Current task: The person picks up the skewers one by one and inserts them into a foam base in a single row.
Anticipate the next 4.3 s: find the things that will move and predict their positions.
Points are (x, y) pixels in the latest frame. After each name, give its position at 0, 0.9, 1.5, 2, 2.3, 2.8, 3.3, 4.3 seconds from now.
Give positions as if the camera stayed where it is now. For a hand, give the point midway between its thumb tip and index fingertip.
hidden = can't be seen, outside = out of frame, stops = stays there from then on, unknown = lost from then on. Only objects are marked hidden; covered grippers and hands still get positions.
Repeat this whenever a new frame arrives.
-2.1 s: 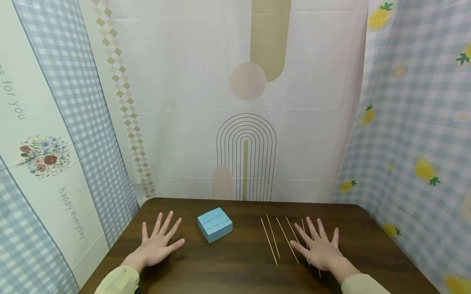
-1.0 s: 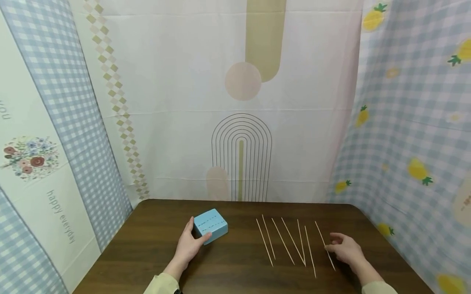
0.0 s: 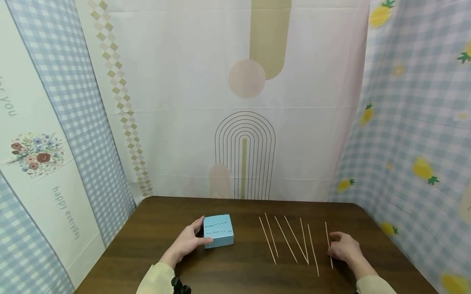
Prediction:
thin wooden skewer: (329, 245) (286, 220) (243, 208) (222, 207) (216, 211) (213, 212) (213, 212) (210, 215)
right hand: (333, 243) (286, 216) (240, 210) (221, 210) (215, 215) (212, 215) (212, 216) (210, 220)

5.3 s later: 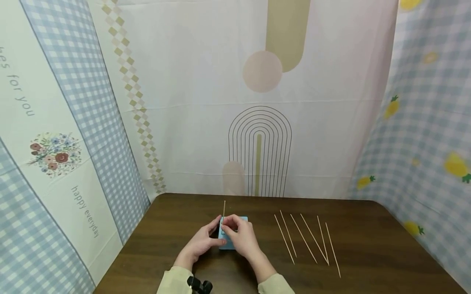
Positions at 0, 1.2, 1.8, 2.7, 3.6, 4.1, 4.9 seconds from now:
right hand: (224, 225) (225, 226) (226, 227) (241, 221) (303, 232) (326, 231) (332, 242)

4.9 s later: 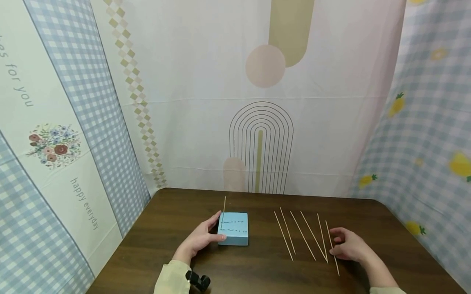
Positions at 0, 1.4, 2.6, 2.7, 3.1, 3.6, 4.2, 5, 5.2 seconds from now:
thin wooden skewer: (332, 247) (337, 247) (324, 234) (322, 234) (310, 231) (282, 222) (254, 205) (233, 208) (231, 209)
right hand: (332, 241) (337, 236) (324, 225) (323, 225) (310, 226) (283, 218) (251, 208) (231, 209) (230, 211)

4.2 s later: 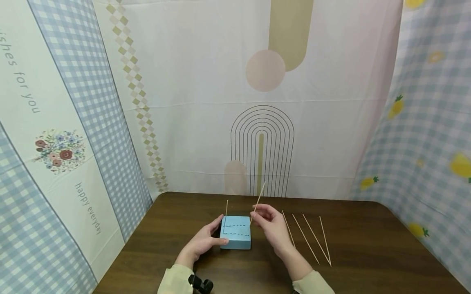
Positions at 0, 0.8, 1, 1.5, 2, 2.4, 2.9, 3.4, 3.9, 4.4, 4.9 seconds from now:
thin wooden skewer: (256, 207) (236, 210) (234, 211) (231, 213) (231, 213) (230, 216) stops
right hand: (253, 210) (234, 212) (232, 214) (229, 216) (230, 218) (229, 222) stops

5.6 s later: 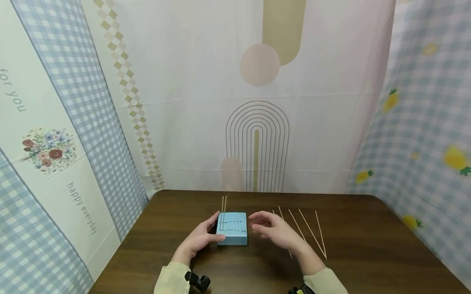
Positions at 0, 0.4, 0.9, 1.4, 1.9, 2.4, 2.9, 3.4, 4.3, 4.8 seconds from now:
thin wooden skewer: (321, 234) (321, 234) (321, 234) (321, 233) (321, 233) (321, 232) (320, 233) (324, 231) (318, 219) (300, 216)
right hand: (253, 222) (290, 215) (324, 224) (321, 230) (322, 232) (323, 231) (322, 231) (328, 228) (321, 212) (302, 213)

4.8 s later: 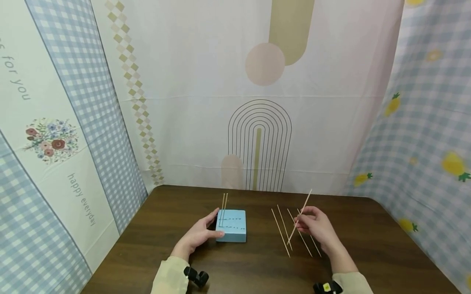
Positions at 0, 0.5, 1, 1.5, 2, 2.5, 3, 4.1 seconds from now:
thin wooden skewer: (300, 217) (271, 216) (255, 211) (241, 204) (237, 203) (236, 204) (232, 206) (231, 209)
right hand: (301, 214) (271, 214) (256, 209) (241, 201) (236, 203) (234, 205) (232, 208) (230, 211)

